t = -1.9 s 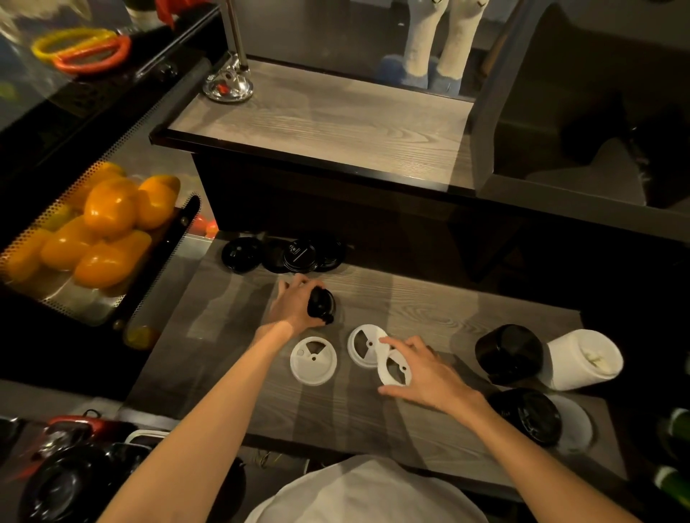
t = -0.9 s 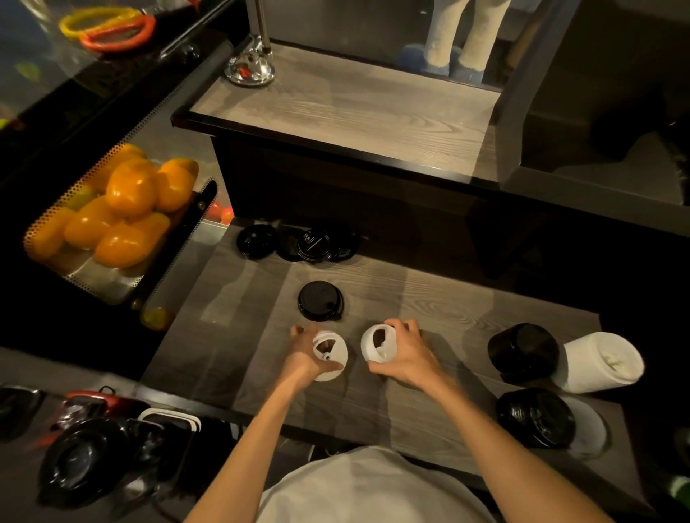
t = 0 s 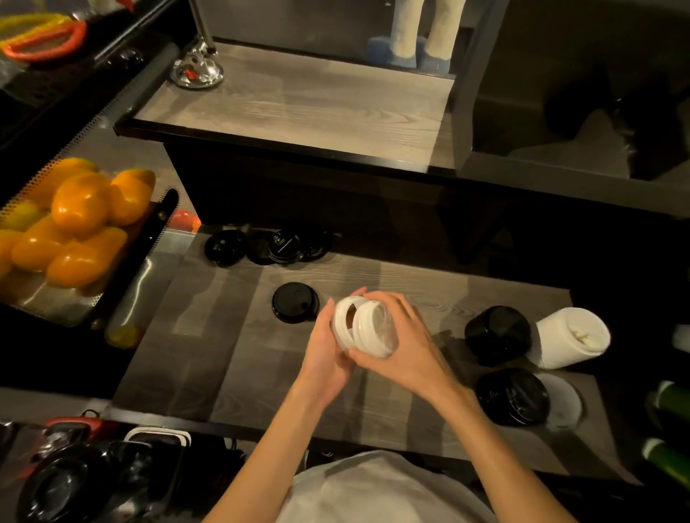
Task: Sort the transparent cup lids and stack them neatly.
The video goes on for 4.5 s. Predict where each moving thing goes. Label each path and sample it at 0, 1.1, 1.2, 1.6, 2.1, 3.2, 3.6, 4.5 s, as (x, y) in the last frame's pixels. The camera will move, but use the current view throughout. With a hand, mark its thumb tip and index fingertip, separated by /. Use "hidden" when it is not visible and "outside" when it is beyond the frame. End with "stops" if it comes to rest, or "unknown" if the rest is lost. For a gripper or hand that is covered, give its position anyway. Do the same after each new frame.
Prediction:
white cup lid: (347, 322) (424, 319) (426, 324) (450, 333) (439, 334) (447, 334) (466, 332) (592, 312)
white cup lid: (369, 328) (452, 322) (470, 316) (460, 328) (488, 323) (494, 329) (481, 330) (595, 310)
white cup lid: (375, 329) (462, 321) (481, 314) (482, 326) (502, 322) (507, 330) (495, 330) (604, 309)
left hand: (336, 303)/(366, 298) (423, 298)/(441, 291) (426, 299)/(445, 298) (427, 302)/(458, 307) (430, 304)/(454, 303) (434, 302)/(456, 295) (451, 308)/(478, 305) (590, 286)/(595, 284)
right hand: (348, 354)/(366, 297) (432, 347)/(451, 292) (445, 342)/(466, 283) (464, 355)/(471, 289) (491, 360)/(497, 287) (485, 360)/(504, 299) (487, 373)/(504, 294) (611, 330)/(612, 304)

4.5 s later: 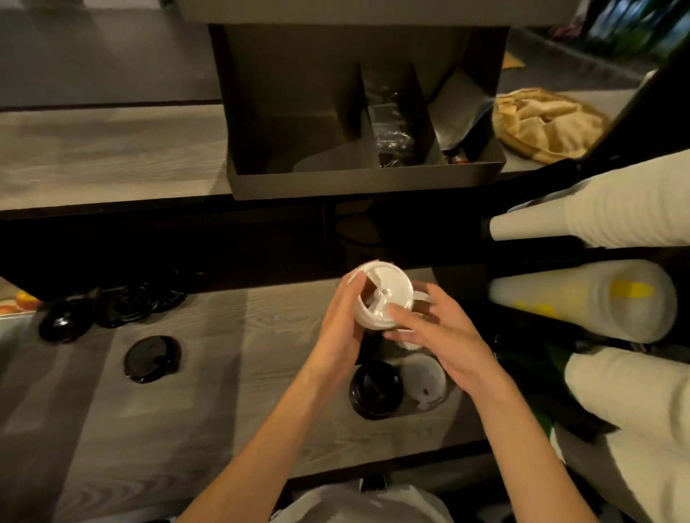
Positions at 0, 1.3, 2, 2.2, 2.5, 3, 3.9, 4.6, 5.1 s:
white cup lid: (378, 299) (419, 306) hidden hidden hidden hidden hidden hidden hidden
white cup lid: (382, 295) (420, 303) hidden hidden hidden hidden hidden hidden hidden
white cup lid: (385, 293) (420, 300) hidden hidden hidden hidden hidden hidden hidden
black cup lid: (65, 321) (65, 321) (65, 321) (65, 321) (66, 323) (112, 358) (139, 367) stops
black cup lid: (107, 311) (107, 311) (107, 311) (107, 311) (105, 310) (163, 348) (170, 363) stops
black cup lid: (130, 303) (130, 303) (130, 303) (130, 303) (124, 309) (177, 356) (179, 409) (171, 411) (177, 394)
black cup lid: (165, 294) (165, 294) (165, 294) (165, 294) (171, 290) (214, 332) (225, 341) (226, 340) (190, 376)
left hand: (361, 277)/(379, 271) (408, 292)/(391, 291) (114, 363)/(109, 358) (89, 352)/(78, 312) (96, 358)/(104, 314) (153, 406)/(148, 352) (147, 391)/(180, 376) (138, 390)/(175, 376) (149, 372)/(179, 351)
right hand: (388, 313)/(398, 285) (427, 288)/(435, 279) (142, 346)/(159, 311) (102, 325)/(131, 283) (97, 336)/(125, 297) (156, 388)/(176, 340) (199, 372)/(210, 345) (221, 334)/(223, 327) (155, 387)/(171, 346)

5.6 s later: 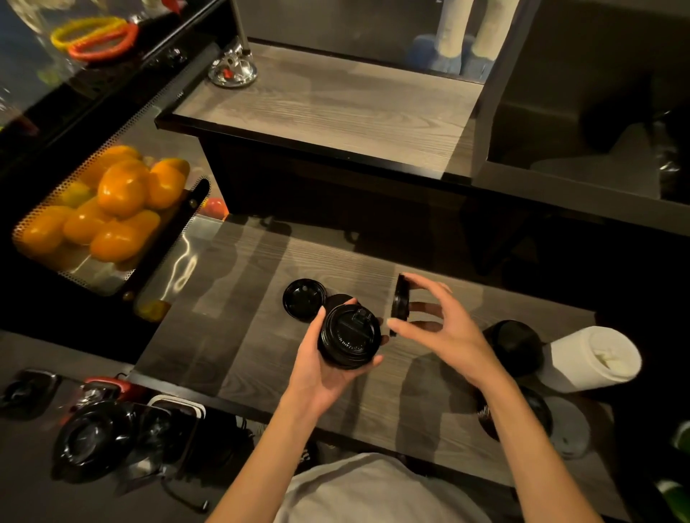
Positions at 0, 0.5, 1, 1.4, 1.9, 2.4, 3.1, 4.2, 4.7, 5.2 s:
black cup lid: (349, 335) (349, 332) (354, 333) (356, 328) (352, 329) (363, 335) (435, 347) (530, 405) (527, 414) (528, 414)
black cup lid: (400, 305) (371, 323) (374, 324) (385, 323) (403, 315) (381, 333) (453, 346) (546, 402) (542, 414) (543, 415)
left hand: (330, 311)/(360, 310) (342, 308)/(365, 305) (350, 305)/(367, 305) (366, 306)/(375, 296) (334, 306)/(363, 300) (347, 304)/(384, 313) (420, 312)/(450, 323) (517, 391)/(503, 381) (518, 406)/(504, 392) (525, 410)/(509, 385)
right hand: (389, 324)/(402, 273) (357, 356)/(369, 283) (367, 355)/(373, 287) (367, 341)/(379, 290) (380, 342)/(408, 274) (375, 367)/(370, 297) (419, 375)/(442, 308) (554, 399)/(561, 388) (550, 414)/(554, 408) (546, 418)/(552, 412)

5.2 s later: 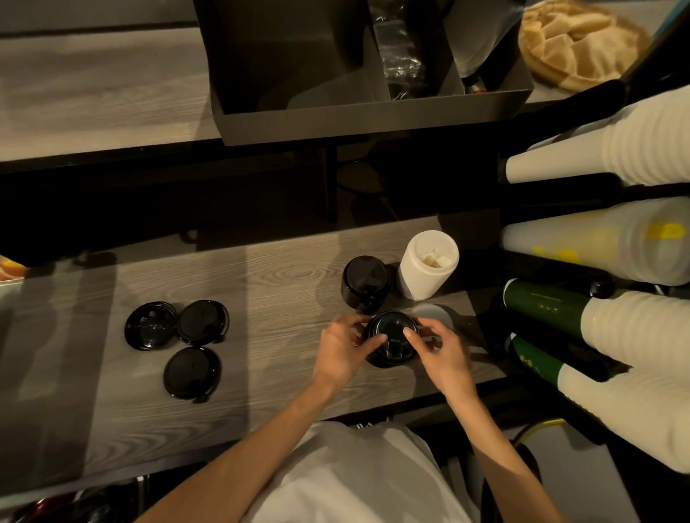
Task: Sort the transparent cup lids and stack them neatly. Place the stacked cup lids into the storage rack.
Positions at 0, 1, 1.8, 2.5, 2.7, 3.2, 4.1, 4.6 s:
black cup lid: (192, 373) (192, 373) (194, 364) (186, 357) (194, 350) (195, 352) (144, 373) (110, 416)
black cup lid: (203, 321) (203, 321) (214, 321) (179, 336) (185, 337) (191, 331) (146, 364) (107, 411)
left hand: (385, 335)/(371, 318) (301, 335)/(293, 329) (200, 386)/(166, 355) (127, 340)/(161, 319) (125, 335)/(169, 311) (140, 333)/(172, 310) (83, 358)/(118, 335) (48, 406)/(78, 387)
right hand: (406, 333)/(414, 323) (340, 309)/(343, 298) (217, 344)/(204, 304) (152, 368)/(162, 316) (156, 368)/(165, 312) (174, 364)/(170, 304) (96, 408)/(112, 341) (166, 355)/(161, 343)

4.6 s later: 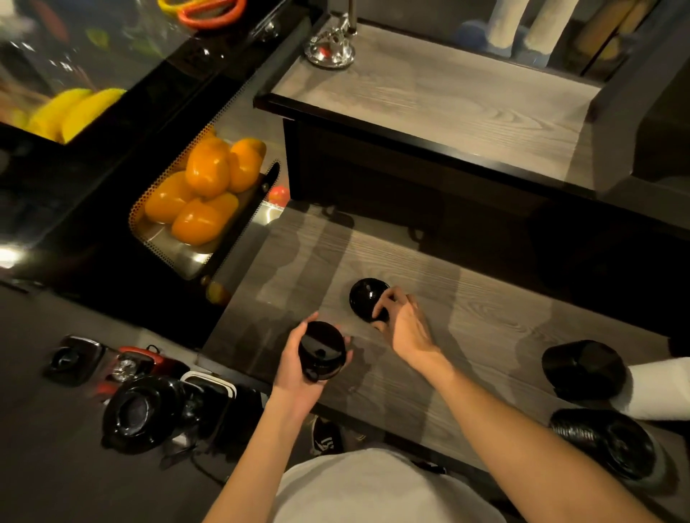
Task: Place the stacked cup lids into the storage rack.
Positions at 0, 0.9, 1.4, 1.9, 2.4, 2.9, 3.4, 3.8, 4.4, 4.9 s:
black cup lid: (321, 353) (416, 357) (479, 368) (559, 380) (586, 382) (551, 367) (568, 371) (645, 368) (599, 366) hidden
black cup lid: (370, 299) (435, 332) (519, 353) (622, 366) (649, 359) (631, 376) (623, 371) outside outside (618, 361)
black cup lid: (321, 347) (420, 351) (488, 364) (579, 377) (615, 385) (578, 370) (603, 375) outside (645, 375) hidden
left hand: (310, 324)/(320, 318) (412, 315)/(440, 321) (490, 326)/(512, 335) (581, 337)/(614, 349) (644, 378)/(638, 357) (581, 326)/(592, 337) (577, 319)/(604, 345) (664, 299)/outside (568, 393)/(556, 358) (563, 398)/(569, 348)
right hand: (375, 328)/(376, 315) (439, 313)/(437, 302) (525, 387)/(531, 322) (630, 395)/(640, 347) (679, 379)/(650, 342) (640, 412)/(644, 336) (627, 408)/(631, 327) outside (684, 396)/outside (634, 391)/(607, 333)

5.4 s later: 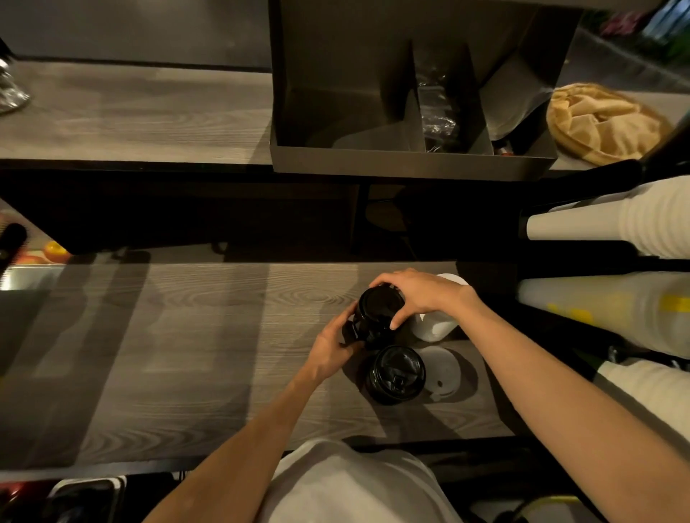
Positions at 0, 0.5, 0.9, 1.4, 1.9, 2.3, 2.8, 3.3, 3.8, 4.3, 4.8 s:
stack of glossy black lids: (395, 374) (395, 374) (395, 374) (384, 371) (377, 367) (378, 362) (378, 362) (378, 362) hidden hidden hidden
translucent cup lids: (439, 372) (439, 372) (439, 372) (439, 372) (439, 372) (434, 370) (447, 361) (453, 256) outside outside outside
left hand: (359, 346)/(354, 304) (362, 347)/(346, 300) (355, 355)/(350, 362) (374, 362)/(373, 347) (361, 354)/(358, 338) (356, 342)/(349, 338) (364, 317)/(363, 314) (444, 247)/(442, 237) outside outside outside
right hand: (390, 327)/(372, 284) (369, 328)/(372, 279) (405, 348)/(411, 330) (395, 362)/(399, 350) (407, 360)/(403, 346) (423, 401)/(449, 353) (426, 383)/(459, 335) (459, 265)/(479, 222) outside outside outside

